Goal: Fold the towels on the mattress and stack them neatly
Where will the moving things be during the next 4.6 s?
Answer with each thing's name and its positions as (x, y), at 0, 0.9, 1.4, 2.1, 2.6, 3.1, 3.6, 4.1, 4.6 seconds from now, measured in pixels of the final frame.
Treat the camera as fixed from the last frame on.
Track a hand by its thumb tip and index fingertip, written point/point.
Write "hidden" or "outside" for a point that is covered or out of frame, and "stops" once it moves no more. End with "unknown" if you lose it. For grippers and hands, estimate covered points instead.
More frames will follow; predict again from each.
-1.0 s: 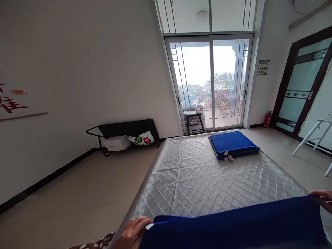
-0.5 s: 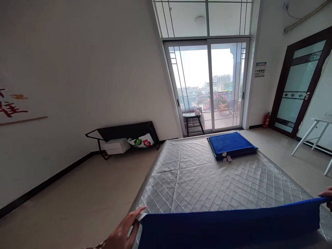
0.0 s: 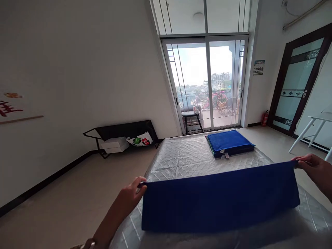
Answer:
blue towel: (222, 201) (211, 189) (211, 192) (211, 197) stops
left hand: (146, 183)/(146, 184) (147, 231)/(151, 224) unknown
right hand: (291, 154)/(293, 156) (269, 187)/(274, 191) unknown

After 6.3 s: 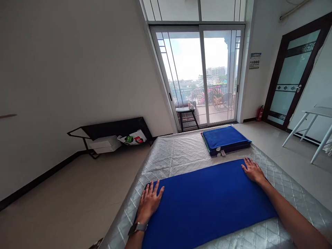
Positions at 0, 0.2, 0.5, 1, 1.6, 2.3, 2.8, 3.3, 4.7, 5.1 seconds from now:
left hand: (159, 190)/(158, 182) (160, 188)/(157, 180) (201, 185)/(200, 175) (157, 189)/(152, 182) (150, 192)/(147, 185) unknown
right hand: (242, 165)/(243, 158) (242, 164)/(243, 158) (242, 164)/(243, 157) (242, 164)/(243, 157) (207, 197)/(208, 183) (258, 195)/(258, 183) (211, 196)/(210, 181) (238, 179)/(239, 169) (237, 165)/(239, 158) (237, 165)/(238, 158)

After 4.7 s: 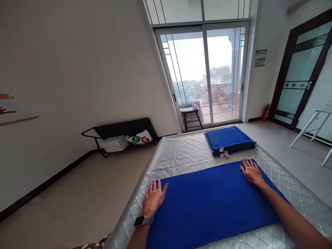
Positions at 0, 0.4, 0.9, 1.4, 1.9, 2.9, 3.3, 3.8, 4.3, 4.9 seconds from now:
left hand: (169, 184)/(163, 179) (205, 179)/(204, 171) (166, 182)/(163, 176) (166, 184)/(163, 176) (162, 187)/(164, 179) (166, 185)/(163, 177) stops
right hand: (241, 166)/(243, 159) (240, 166)/(242, 159) (241, 166)/(242, 159) (246, 164)/(246, 158) (200, 181)/(200, 172) (244, 164)/(245, 157) (244, 164)/(245, 157) (244, 164)/(245, 157) (206, 174)/(206, 166) (244, 163)/(246, 157)

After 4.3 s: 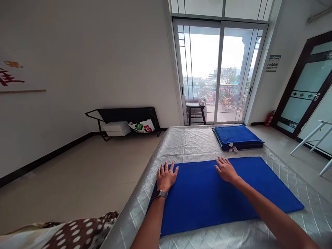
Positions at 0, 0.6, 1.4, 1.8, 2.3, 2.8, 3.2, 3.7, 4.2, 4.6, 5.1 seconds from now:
right hand: (216, 165)/(216, 158) (252, 160)/(253, 155) (247, 158)/(248, 153) (189, 175)/(191, 165) (248, 162)/(250, 157) (250, 161)/(252, 156) (233, 165)/(233, 160) (231, 180)/(230, 170) (265, 175)/(265, 167) (217, 171)/(216, 162) (254, 163)/(254, 157)

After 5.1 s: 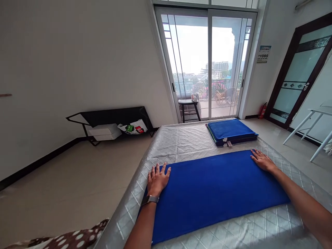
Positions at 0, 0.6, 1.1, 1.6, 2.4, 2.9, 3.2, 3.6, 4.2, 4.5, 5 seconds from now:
right hand: (249, 156)/(248, 149) (226, 162)/(224, 155) (232, 163)/(231, 155) (251, 156)/(251, 149) (252, 167)/(252, 159) (231, 179)/(228, 167) (231, 190)/(228, 175) (271, 171)/(270, 159) (211, 167)/(210, 159) (246, 155)/(245, 149) (252, 150)/(249, 149)

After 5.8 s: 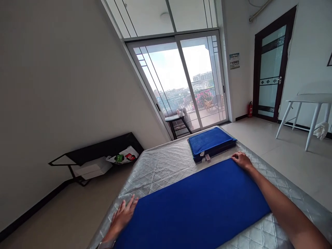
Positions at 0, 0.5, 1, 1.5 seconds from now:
blue towel: (196, 208) (196, 208) (193, 210) (189, 213)
left hand: (133, 202)/(135, 195) (268, 213)/(265, 206) (271, 205)/(271, 203) (237, 199)/(239, 197)

